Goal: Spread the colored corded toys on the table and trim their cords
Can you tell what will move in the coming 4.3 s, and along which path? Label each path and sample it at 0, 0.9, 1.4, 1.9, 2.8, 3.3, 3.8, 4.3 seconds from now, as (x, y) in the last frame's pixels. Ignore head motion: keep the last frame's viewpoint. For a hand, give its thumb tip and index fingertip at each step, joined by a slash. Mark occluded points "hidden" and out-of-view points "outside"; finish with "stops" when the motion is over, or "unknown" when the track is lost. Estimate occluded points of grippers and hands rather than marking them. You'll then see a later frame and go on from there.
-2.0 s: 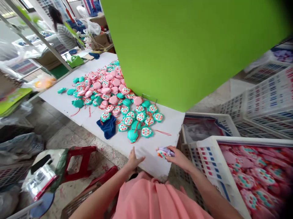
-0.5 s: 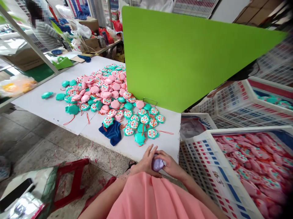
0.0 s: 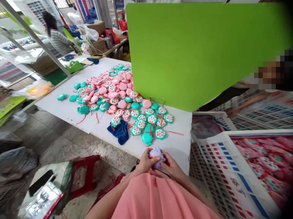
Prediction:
purple toy with orange cord: (157, 157) (160, 161) (160, 161) (160, 162) (162, 166) (158, 169) (156, 168) (126, 176)
left hand: (161, 159)/(154, 151) (163, 162)/(158, 155) (164, 161)/(157, 155) (164, 164)/(157, 157) unknown
right hand: (161, 161)/(158, 150) (163, 166)/(161, 154) (169, 161)/(164, 153) (167, 155)/(160, 152) (166, 165)/(159, 158) (162, 162)/(157, 161) (160, 166)/(155, 160) (155, 160)/(151, 156)

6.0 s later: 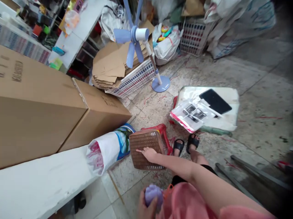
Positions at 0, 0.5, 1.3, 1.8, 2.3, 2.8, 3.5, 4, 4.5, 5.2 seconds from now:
purple toy with orange cord: (154, 196) (150, 181) (145, 159) outside hidden hidden hidden hidden hidden hidden
small red-handled craft knife: (139, 150) (137, 148) (184, 138) hidden hidden hidden hidden hidden hidden hidden
right hand: (143, 156)/(142, 154) (141, 151)/(140, 149) (181, 140)/(178, 133) unknown

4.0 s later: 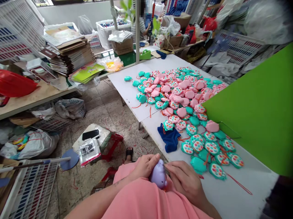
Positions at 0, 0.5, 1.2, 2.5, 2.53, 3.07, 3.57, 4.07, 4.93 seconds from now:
purple toy with orange cord: (159, 175) (159, 174) (160, 175) (158, 173) (158, 173) (159, 178) (160, 181) (161, 182) hidden
small red-handled craft knife: (171, 167) (175, 171) (178, 172) (170, 163) (170, 163) (177, 176) (179, 175) (181, 176) (175, 172)
left hand: (161, 155)/(157, 168) (160, 153)/(157, 166) (162, 154)/(157, 166) (156, 148)/(157, 164) (157, 149)/(157, 164) (159, 153)/(155, 168) (161, 157)/(158, 172) (162, 157)/(157, 171) unknown
right hand: (172, 171)/(164, 168) (171, 170)/(164, 169) (173, 171)/(165, 169) (171, 165)/(166, 165) (171, 165)/(166, 165) (173, 174)/(164, 173) (175, 175)/(165, 174) (176, 176)/(167, 175) (173, 171)/(166, 172)

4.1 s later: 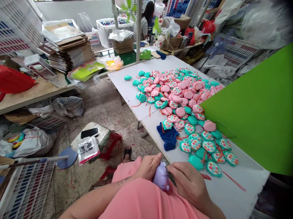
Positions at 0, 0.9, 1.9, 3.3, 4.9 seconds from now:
purple toy with orange cord: (162, 176) hidden (163, 173) (162, 172) (162, 170)
small red-handled craft knife: (180, 170) (175, 167) (182, 168) (175, 163) (178, 165)

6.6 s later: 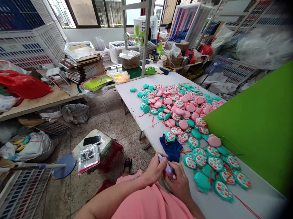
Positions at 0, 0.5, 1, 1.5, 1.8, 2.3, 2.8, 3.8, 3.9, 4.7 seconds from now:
purple toy with orange cord: (167, 167) (165, 167) (158, 173) (160, 176) (160, 176) (162, 177) (162, 178) (164, 164) (164, 165) (167, 173)
small red-handled craft knife: hidden hidden (170, 166) (175, 175) (177, 176) (178, 177) (178, 177) (173, 175) (174, 177) (180, 182)
left hand: (166, 158)/(167, 158) (156, 148)/(162, 151) (159, 151)/(162, 166) (162, 155)/(162, 168) (162, 155)/(162, 170) (163, 157)/(161, 170) (164, 158)/(161, 170) (164, 152)/(162, 157) (170, 159)/(162, 158) (150, 148)/(151, 140)
right hand: (168, 171)/(167, 162) (166, 172)/(167, 163) (173, 169)/(168, 166) (170, 173)/(165, 170) (172, 173)/(165, 170) (173, 174)/(167, 171) (172, 176)/(166, 172) (164, 172)/(166, 163) (165, 173)/(166, 164) (170, 179)/(169, 173)

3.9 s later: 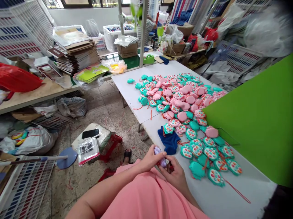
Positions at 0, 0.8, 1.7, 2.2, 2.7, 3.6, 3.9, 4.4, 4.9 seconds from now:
purple toy with orange cord: (161, 157) (163, 165) (161, 165) (162, 164) (164, 164) (163, 163) (161, 158) (154, 159) (151, 166)
small red-handled craft knife: (170, 168) (176, 173) (172, 174) (175, 173) (173, 175) (175, 172) (172, 166) (172, 167) (169, 159)
left hand: (167, 152)/(159, 151) (148, 141)/(148, 133) (155, 144)/(157, 155) (155, 146)/(158, 147) (161, 159)/(160, 153) (151, 143)/(150, 150) (162, 157)/(160, 147) (157, 158)/(155, 150) (153, 146)/(150, 159)
right hand: (161, 165)/(163, 156) (166, 170)/(166, 165) (162, 170)/(162, 164) (165, 169)/(165, 163) (166, 169)/(164, 161) (165, 168)/(165, 161) (165, 162)/(164, 155) (172, 164)/(167, 162) (166, 160)/(163, 158)

